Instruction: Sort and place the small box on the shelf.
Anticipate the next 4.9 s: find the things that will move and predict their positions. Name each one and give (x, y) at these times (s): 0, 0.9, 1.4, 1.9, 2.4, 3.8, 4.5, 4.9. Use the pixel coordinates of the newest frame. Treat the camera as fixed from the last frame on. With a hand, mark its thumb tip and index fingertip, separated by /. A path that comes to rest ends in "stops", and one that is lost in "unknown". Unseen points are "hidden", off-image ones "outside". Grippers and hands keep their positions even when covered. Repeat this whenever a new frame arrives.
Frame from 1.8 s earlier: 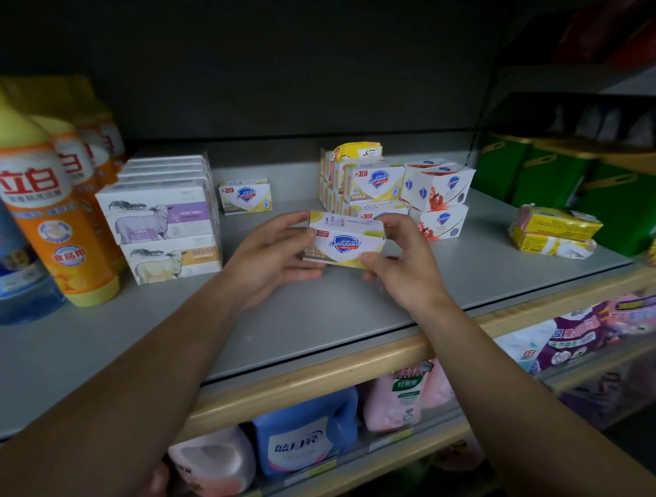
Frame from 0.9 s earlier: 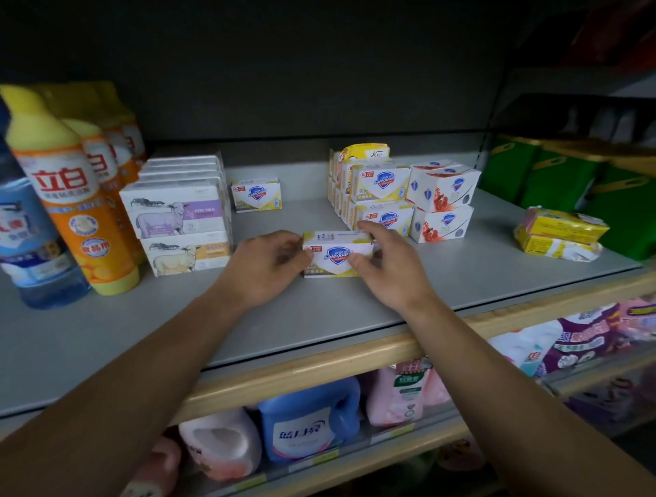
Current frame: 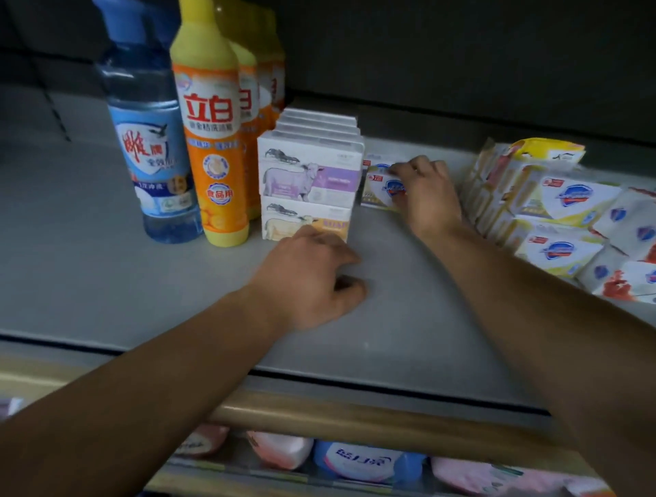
white and yellow Safeguard soap box: (555, 251) (555, 251) (555, 251) (555, 251) (561, 255) (466, 255) (460, 257) (460, 260)
left hand: (361, 283)/(358, 258) (358, 281)/(353, 262) (361, 281)/(347, 271) (509, 274)/(507, 242) (533, 257)/(539, 227) (434, 237)/(433, 222) (435, 257)/(437, 218) (437, 255)/(437, 227)
right hand: (401, 192)/(396, 167) (381, 189)/(387, 155) (498, 295)/(500, 265) (597, 338)/(600, 327) (604, 339)/(603, 327) (517, 239)/(467, 275) (480, 278)/(495, 243) (455, 293)/(482, 243)

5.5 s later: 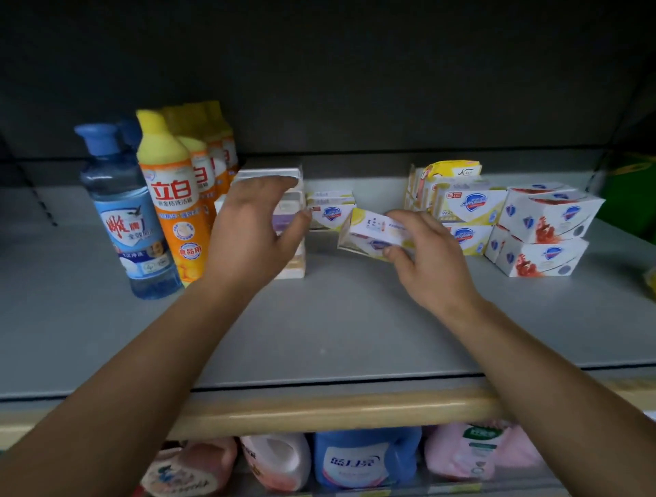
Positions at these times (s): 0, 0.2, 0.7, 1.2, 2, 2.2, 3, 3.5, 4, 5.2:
white and yellow Safeguard soap box: (375, 235) (356, 225) (328, 220) stops
white and yellow Safeguard soap box: (472, 203) (472, 203) (472, 203) (472, 203) (472, 203) (471, 204) (396, 272) (367, 280) (370, 273) (363, 271)
left hand: (308, 208)/(292, 179) (293, 222)/(281, 189) (295, 220)/(283, 190) (296, 220)/(282, 192) (456, 214)/(446, 187) (460, 212)/(451, 176) (384, 275)/(382, 262) (343, 270)/(351, 259) (345, 254)/(353, 267) (345, 282)/(338, 246)
right hand: (389, 249)/(388, 217) (369, 234)/(365, 205) (337, 221)/(330, 202) (364, 256)/(369, 228) (490, 294)/(502, 283) (493, 294)/(503, 280) (460, 302)/(481, 246) (382, 286)/(396, 246) (405, 248)/(387, 285) (387, 288)/(397, 252)

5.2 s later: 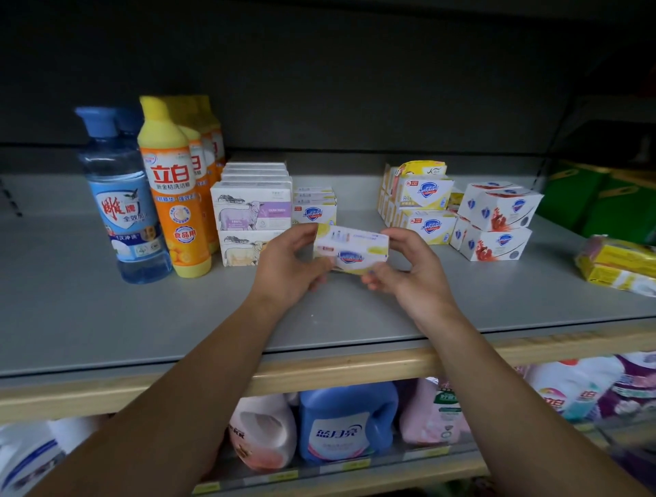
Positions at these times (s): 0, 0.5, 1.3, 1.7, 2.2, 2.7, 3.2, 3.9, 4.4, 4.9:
white and yellow Safeguard soap box: (351, 250) (351, 251) (358, 262) (352, 262) (317, 223) stops
left hand: (333, 263)/(327, 230) (326, 249)/(328, 237) (280, 205)/(269, 179) (283, 204)/(272, 177) (281, 203)/(270, 175) (281, 205)/(270, 176) (282, 206)/(270, 175) (286, 205)/(272, 175) (406, 234)/(401, 210) (423, 236)/(416, 214)
right hand: (370, 267)/(380, 234) (363, 279)/(365, 241) (368, 264)/(374, 242) (357, 267)/(354, 236) (323, 225)/(316, 203) (318, 225)/(316, 201) (318, 224)/(317, 200) (409, 267)/(418, 244) (454, 277)/(463, 271) (455, 277)/(464, 269)

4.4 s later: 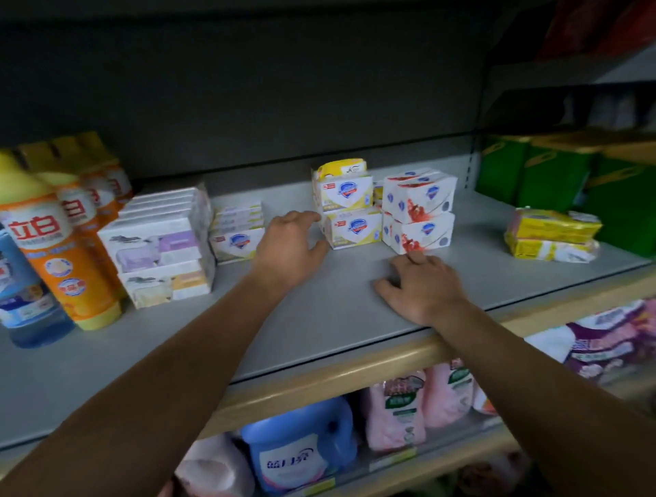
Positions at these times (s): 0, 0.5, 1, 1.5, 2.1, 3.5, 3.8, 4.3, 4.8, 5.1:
white and yellow Safeguard soap box: (355, 227) (359, 230) (286, 269) (259, 263) (258, 250) (258, 268) (267, 276) (264, 276) (234, 250) (233, 253)
left hand: (321, 242)/(316, 217) (350, 238)/(341, 216) (274, 268)/(269, 256) (226, 264)/(229, 251) (222, 249)/(234, 264) (220, 259)/(221, 253) (187, 229)/(181, 209) (192, 240)/(173, 209) (191, 236)/(169, 203) (191, 235)/(169, 201)
right hand: (377, 278)/(392, 268) (377, 277)/(392, 265) (326, 286)/(339, 229) (270, 256)/(279, 250) (283, 243)/(279, 252) (275, 269)/(281, 250) (274, 275)/(291, 238) (278, 277)/(275, 241) (244, 247)/(234, 225) (244, 251)/(235, 230)

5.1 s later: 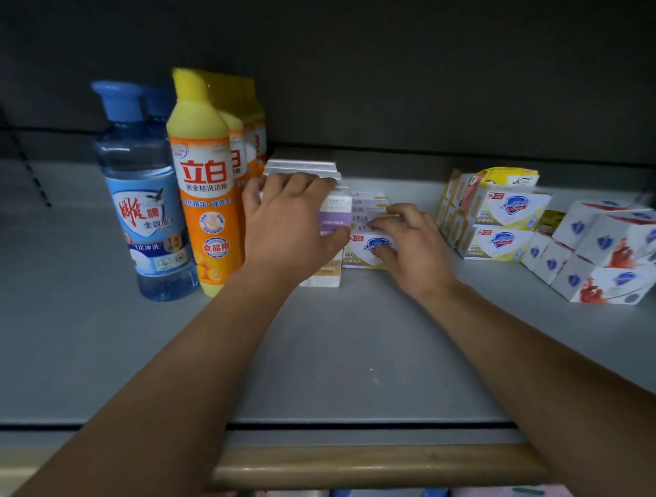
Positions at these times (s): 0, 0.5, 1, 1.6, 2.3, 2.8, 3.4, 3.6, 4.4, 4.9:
white and yellow Safeguard soap box: (370, 248) (374, 245) (381, 236) stops
white and yellow Safeguard soap box: (511, 207) (511, 207) (511, 207) (508, 206) (449, 272) (449, 284) (445, 282) (446, 275) (458, 279) (430, 292)
left hand: (345, 219)/(328, 173) (346, 221)/(327, 176) (430, 207)/(418, 164) (497, 212)/(484, 181) (431, 266)/(427, 251) (430, 267)/(423, 265) (421, 266)/(422, 272) (420, 275)/(419, 257) (434, 264)/(431, 260) (430, 293)/(422, 258)
right hand: (379, 247)/(373, 221) (379, 253)/(385, 218) (541, 305)/(548, 278) (547, 316)/(545, 301) (492, 331)/(507, 251) (491, 266)/(470, 290) (480, 296)/(482, 248) (478, 275)/(472, 259) (468, 292)/(483, 261) (482, 275)/(476, 263)

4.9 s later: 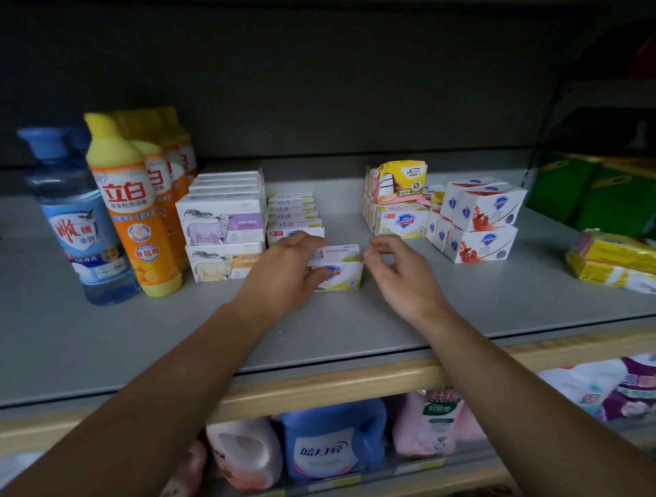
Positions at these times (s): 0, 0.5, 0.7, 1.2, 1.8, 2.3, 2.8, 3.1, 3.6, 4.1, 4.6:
white and yellow Safeguard soap box: (333, 268) (311, 249) (310, 250) (305, 251) (295, 246) stops
white and yellow Safeguard soap box: (403, 221) (403, 221) (403, 221) (403, 221) (403, 221) (406, 227) (355, 267) (315, 274) (336, 263) (341, 267) (332, 254)
left hand: (329, 268)/(323, 242) (303, 258)/(317, 228) (332, 270)/(319, 232) (332, 265)/(316, 230) (406, 231)/(396, 205) (402, 232)/(395, 208) (349, 262)/(343, 256) (304, 258)/(313, 258) (305, 239)/(314, 264) (311, 262)/(315, 243) (299, 251)/(302, 238)
right hand: (365, 249)/(367, 241) (373, 284)/(381, 275) (372, 283)/(379, 271) (375, 286)/(379, 270) (455, 279)/(466, 267) (458, 281)/(466, 268) (374, 298)/(375, 231) (333, 291)/(333, 252) (362, 244)/(347, 272) (355, 284)/(366, 233) (349, 272)/(357, 242)

